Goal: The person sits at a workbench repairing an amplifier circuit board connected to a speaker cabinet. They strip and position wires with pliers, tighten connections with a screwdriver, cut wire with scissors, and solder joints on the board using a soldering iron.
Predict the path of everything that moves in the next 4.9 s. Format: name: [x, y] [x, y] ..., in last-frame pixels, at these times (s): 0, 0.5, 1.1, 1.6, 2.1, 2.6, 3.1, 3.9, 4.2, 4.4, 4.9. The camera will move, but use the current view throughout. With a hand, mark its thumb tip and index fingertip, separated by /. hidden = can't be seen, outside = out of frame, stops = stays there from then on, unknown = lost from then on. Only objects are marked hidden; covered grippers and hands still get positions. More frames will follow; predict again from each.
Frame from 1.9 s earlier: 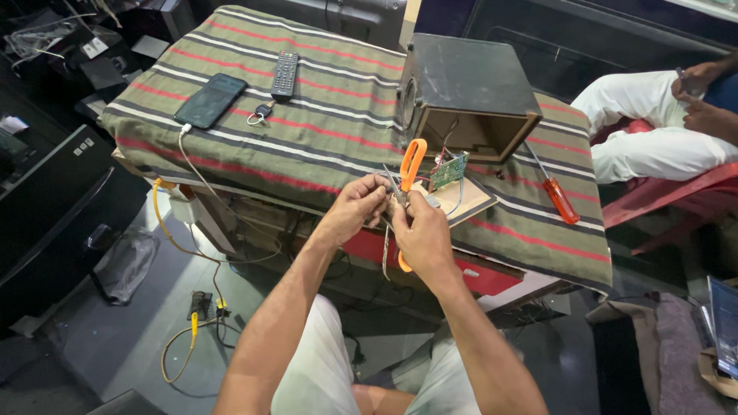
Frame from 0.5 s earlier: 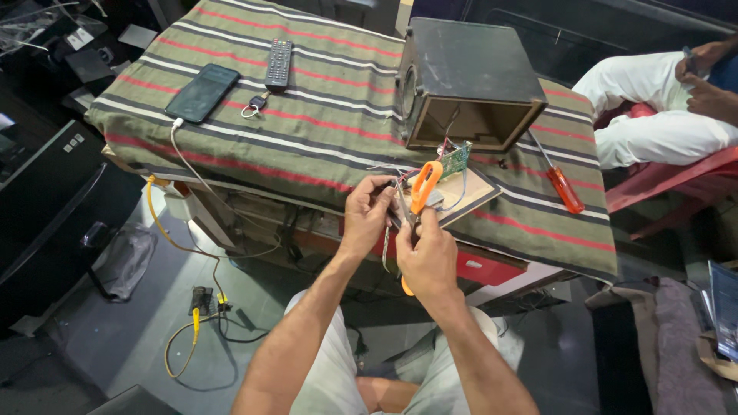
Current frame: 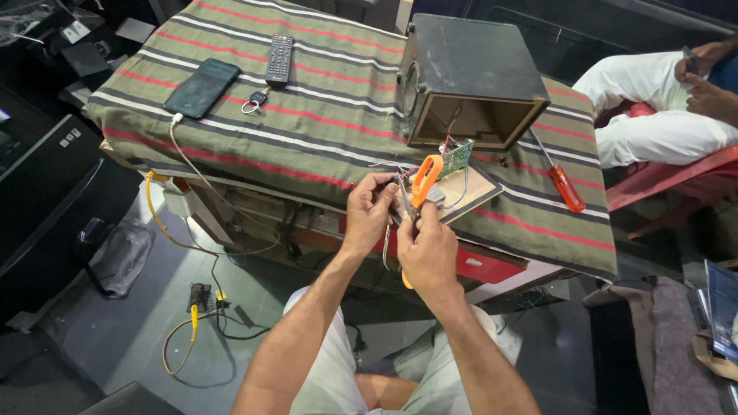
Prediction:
orange-handled scissors: [413, 210] [411, 211] [409, 206] [407, 197] [408, 186] [436, 200] [478, 209] [506, 191] [503, 176] hidden hidden
wooden panel with amplifier circuit board: [455, 189] [455, 189] [455, 189] [455, 189] [455, 189] [455, 189] [444, 213] [447, 201] [447, 193] [450, 184] [443, 181]
left hand: [394, 186]/[397, 179] [394, 188]/[396, 182] [393, 189]/[396, 183] [392, 190]/[395, 183] [394, 190]/[398, 180] [404, 212]/[412, 188] [398, 204]/[408, 202] [388, 179]/[400, 174] [397, 169]/[407, 155] [404, 165]/[410, 150] [403, 163]/[410, 147]
right hand: [405, 218]/[415, 214] [404, 219]/[415, 216] [401, 215]/[413, 210] [398, 205]/[409, 200] [401, 194]/[413, 190] [426, 201]/[430, 193] [464, 213]/[466, 206] [517, 204]/[518, 189] [513, 192]/[516, 180] unknown

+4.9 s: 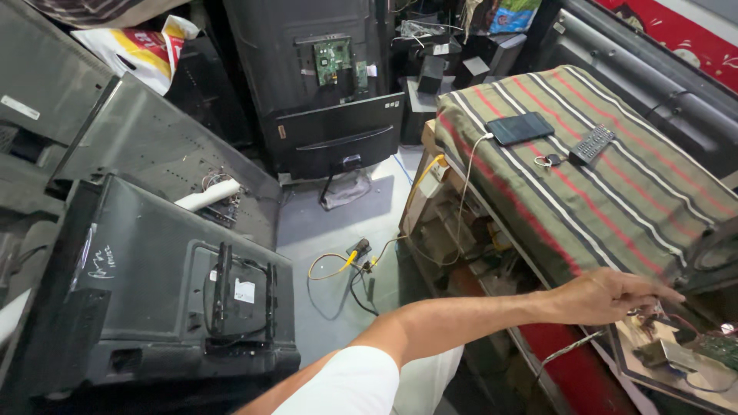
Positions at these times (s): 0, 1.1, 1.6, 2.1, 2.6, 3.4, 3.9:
wooden panel with amplifier circuit board: [680, 360] hidden [631, 369] stops
left hand: [652, 307]/[675, 301] [620, 340]/[638, 339] [538, 303]/[537, 305] [367, 200]/[362, 206] [339, 49]/[337, 57] outside outside

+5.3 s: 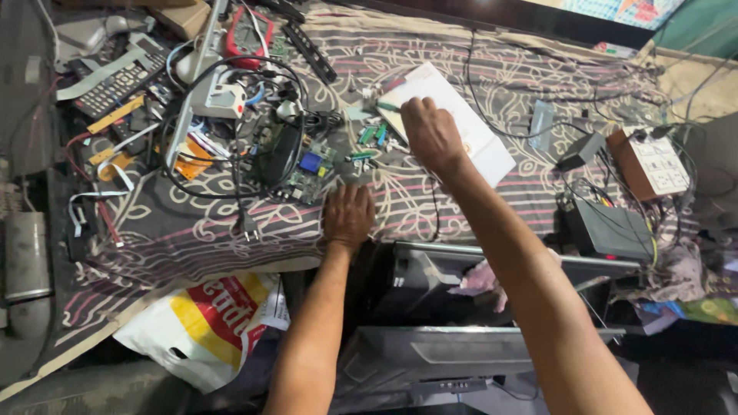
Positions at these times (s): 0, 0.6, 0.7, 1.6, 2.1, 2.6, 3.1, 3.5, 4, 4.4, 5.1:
green and blue handled pliers: [390, 107] [559, 282] [587, 333] outside outside outside outside outside outside outside outside
left hand: [370, 197]/[364, 194] [374, 168]/[368, 171] [384, 164]/[381, 166] outside outside outside outside outside outside outside outside
right hand: [405, 124]/[406, 119] [550, 307]/[539, 305] [577, 358]/[563, 348] outside outside outside outside outside outside outside outside

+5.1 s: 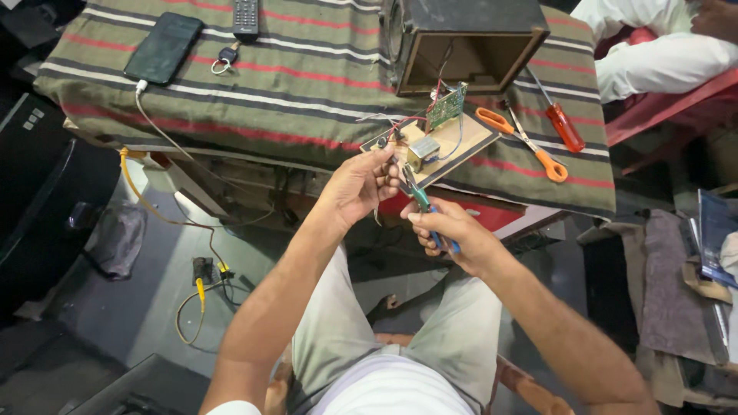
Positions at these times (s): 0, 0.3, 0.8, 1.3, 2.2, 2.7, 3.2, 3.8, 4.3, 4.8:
left hand: [385, 148]/[390, 158] [389, 152]/[391, 162] [394, 152]/[393, 163] [397, 153]/[393, 166] [400, 154]/[395, 167] stops

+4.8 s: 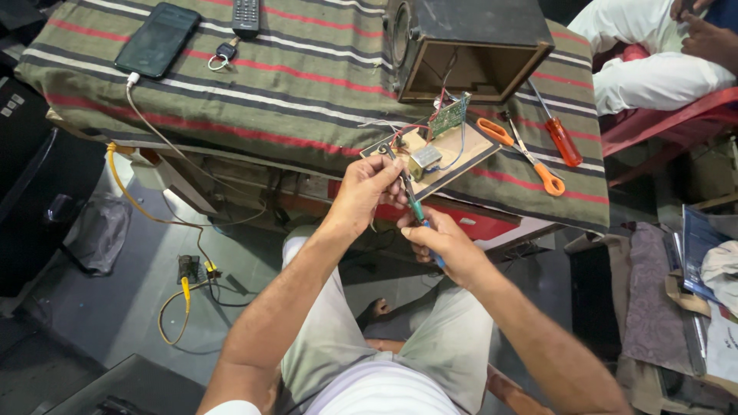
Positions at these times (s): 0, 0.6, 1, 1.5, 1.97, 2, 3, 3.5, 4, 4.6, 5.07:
green and blue handled pliers: [417, 210] [420, 204] [420, 204] [423, 203] [425, 197] [425, 196] [426, 184] [418, 174] [409, 169] [521, 135] [521, 142]
grey wire lead: [372, 220] [373, 216] [373, 218] [373, 216] [374, 217] [374, 218] [376, 218] [378, 202] [378, 200] [378, 202] [384, 164]
left hand: [397, 162]/[400, 175] [402, 161]/[399, 176] [401, 159]/[400, 173] [404, 159]/[402, 176] [404, 156]/[405, 170] [404, 156]/[405, 169] [403, 170]/[395, 144] [400, 153]/[398, 135] [387, 134]/[393, 135] [375, 137]/[380, 140] [385, 163]/[388, 161]
right hand: [408, 233]/[404, 226] [414, 230]/[409, 224] [413, 229]/[409, 224] [417, 225]/[410, 221] [419, 220]/[420, 221] [419, 220]/[419, 220] [420, 207]/[418, 208] [416, 194]/[408, 196] [403, 193]/[398, 188] [512, 136]/[545, 107] [387, 165]/[391, 152]

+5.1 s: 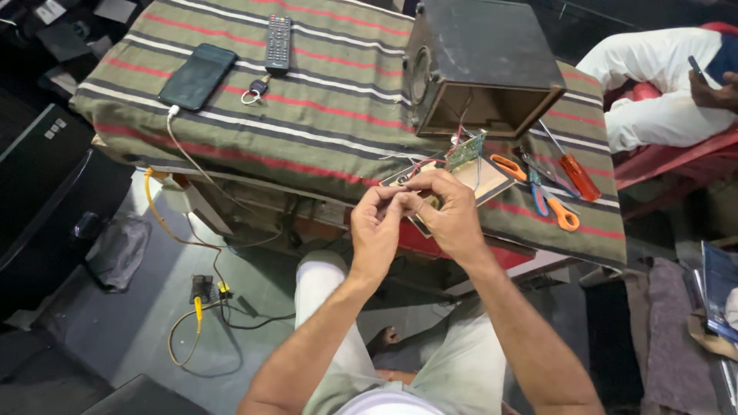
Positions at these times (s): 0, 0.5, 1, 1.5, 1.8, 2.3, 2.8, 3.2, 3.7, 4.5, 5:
grey wire lead: [400, 196] [411, 194] [410, 196] [408, 191] [411, 187] [404, 185] [405, 180] [413, 174] [393, 241] [413, 180] [395, 249]
left hand: [400, 195]/[404, 193] [406, 191]/[412, 194] [405, 190]/[413, 199] [408, 190]/[413, 197] [409, 187]/[416, 195] [404, 180]/[421, 189] [407, 183]/[419, 184] [415, 178]/[420, 175] [409, 176]/[419, 183] [416, 186]/[424, 192] [417, 188]/[419, 187]
right hand: [403, 197]/[407, 185] [413, 188]/[412, 186] [414, 183]/[409, 183] [410, 184]/[405, 180] [410, 169]/[409, 178] [415, 173]/[403, 176] [411, 171]/[406, 176] [417, 159]/[408, 167] [417, 170]/[406, 171] [422, 171]/[413, 178] [527, 208]/[572, 168]

